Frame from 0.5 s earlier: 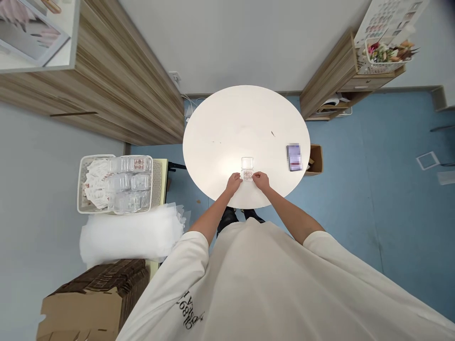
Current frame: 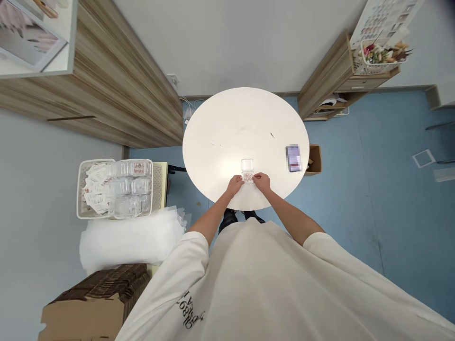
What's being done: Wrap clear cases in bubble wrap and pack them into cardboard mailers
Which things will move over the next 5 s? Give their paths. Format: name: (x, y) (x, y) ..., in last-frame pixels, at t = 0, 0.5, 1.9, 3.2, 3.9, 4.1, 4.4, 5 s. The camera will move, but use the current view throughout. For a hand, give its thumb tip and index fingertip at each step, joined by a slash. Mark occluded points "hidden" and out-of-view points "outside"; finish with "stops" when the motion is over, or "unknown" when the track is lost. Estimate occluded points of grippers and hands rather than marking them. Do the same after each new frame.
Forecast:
clear square case lid: (247, 165) (247, 165) (246, 167) (246, 175) stops
left hand: (244, 182)/(242, 177) (242, 176)/(240, 170) (243, 173)/(244, 167) (244, 197)/(246, 181) (243, 193)/(245, 177) (237, 194)/(242, 178) (227, 197)/(228, 181) (190, 228)/(188, 213)
right hand: (254, 179)/(253, 178) (258, 173)/(255, 169) (253, 173)/(251, 165) (256, 194)/(250, 179) (255, 192)/(251, 177) (257, 190)/(253, 176) (249, 185)/(244, 174) (204, 214)/(200, 204)

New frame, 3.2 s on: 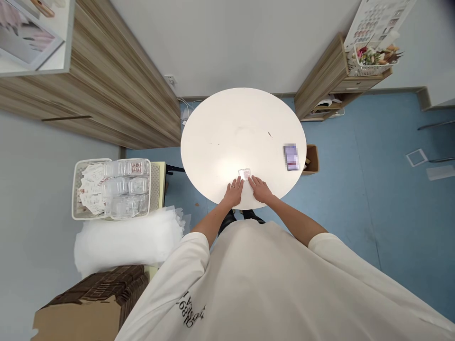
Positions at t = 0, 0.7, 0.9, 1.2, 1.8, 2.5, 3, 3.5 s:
left hand: (242, 196)/(245, 180) (242, 192)/(244, 176) (236, 193)/(240, 177) (226, 196)/(227, 180) (188, 227)/(186, 212) (161, 256)/(154, 242) (159, 257)/(155, 244) (160, 258)/(157, 245)
right hand: (254, 193)/(248, 178) (254, 191)/(249, 175) (255, 188)/(252, 175) (248, 184)/(243, 173) (202, 213)/(198, 203) (164, 244)/(161, 239) (167, 239)/(170, 227) (169, 233)/(171, 226)

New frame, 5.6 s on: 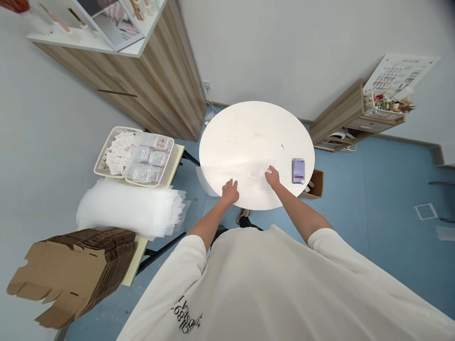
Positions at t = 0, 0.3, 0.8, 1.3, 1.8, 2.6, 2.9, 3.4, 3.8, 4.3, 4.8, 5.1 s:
clear case with pink press-on nails: (255, 173) (255, 173) (255, 173) (255, 173) (255, 173) (248, 165) (267, 166) (264, 176) stops
clear square case lid: (255, 172) (255, 172) (255, 172) (255, 172) (255, 172) (248, 164) (267, 165) (265, 175) stops
bubble wrap sheet: (236, 178) (237, 178) (233, 173) (258, 164) (271, 157) (278, 154) (278, 153) (274, 155) (270, 156) (269, 157) (265, 157) (266, 158)
left hand: (236, 192)/(237, 182) (239, 194)/(239, 184) (237, 183)/(239, 172) (241, 179)/(244, 170) (245, 178)/(250, 168) (245, 172)/(244, 162) (265, 173)/(264, 161) (261, 182)/(262, 172) (259, 181)/(261, 171) (261, 179)/(262, 169) (257, 167)/(257, 163) (261, 181)/(264, 170)
right hand: (265, 173)/(267, 164) (269, 176)/(268, 168) (265, 181)/(263, 172) (267, 180)/(268, 181) (265, 185)/(266, 175) (263, 187)/(260, 178) (257, 190)/(256, 180) (256, 197)/(253, 185) (264, 198)/(262, 190) (267, 193)/(264, 192) (271, 174)/(268, 176) (271, 175)/(268, 177)

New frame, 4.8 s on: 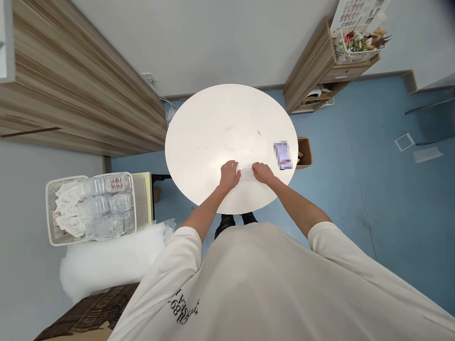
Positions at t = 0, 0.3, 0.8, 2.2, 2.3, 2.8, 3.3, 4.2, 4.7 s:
bubble wrap sheet: (243, 152) (245, 152) (246, 152) (234, 159) (233, 157) (237, 155) (233, 164) (231, 161) (229, 167)
left hand: (238, 170)/(237, 163) (247, 181)/(247, 168) (245, 181)/(251, 170) (233, 179)/(232, 175) (231, 179)/(230, 173) (235, 182)/(239, 169) (233, 193)/(234, 182) (230, 186)/(231, 172) (230, 193)/(232, 181)
right hand: (255, 170)/(253, 172) (255, 170)/(253, 173) (255, 171)/(252, 172) (244, 177)/(240, 174) (243, 174)/(240, 171) (244, 172)/(246, 168) (241, 193)/(237, 180) (240, 184)/(237, 171) (239, 193)/(235, 180)

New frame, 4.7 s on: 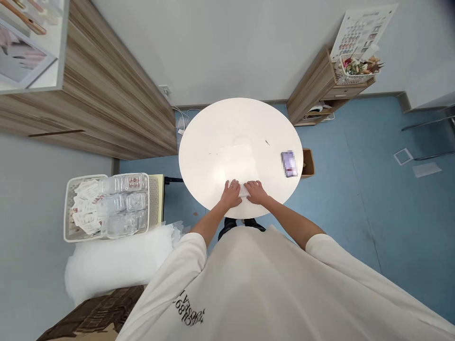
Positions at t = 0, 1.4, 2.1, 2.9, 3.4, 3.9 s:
left hand: (240, 197)/(241, 186) (242, 185)/(247, 175) (243, 185)/(243, 170) (232, 183)/(227, 184) (238, 185)/(235, 179) (237, 185)/(238, 178)
right hand: (248, 197)/(244, 185) (254, 180)/(260, 177) (248, 184)/(248, 178) (242, 184)/(239, 177) (243, 185)/(237, 177) (246, 186)/(239, 178)

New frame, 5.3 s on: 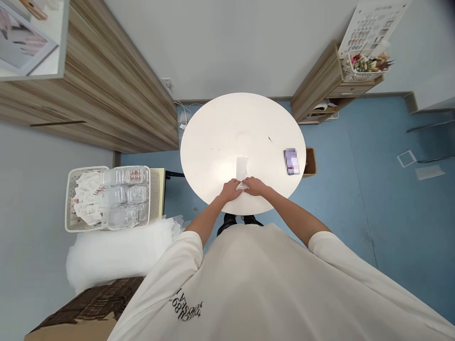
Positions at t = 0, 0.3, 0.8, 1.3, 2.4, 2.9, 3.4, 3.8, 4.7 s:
bubble wrap sheet: (242, 175) (241, 170) (241, 170) (235, 169) (231, 161) (219, 160) stops
left hand: (240, 189)/(242, 185) (237, 179)/(237, 175) (235, 186)/(239, 173) (229, 188)/(233, 175) (225, 173)/(226, 160) (213, 175)/(214, 161) (216, 175)/(215, 161) (225, 199)/(221, 186) (152, 313)/(146, 302)
right hand: (245, 191)/(242, 187) (244, 176)/(242, 175) (243, 179)/(242, 172) (237, 180)/(236, 170) (232, 162)/(237, 155) (221, 161)/(223, 153) (232, 172)/(234, 163) (243, 192)/(242, 184) (173, 280)/(169, 273)

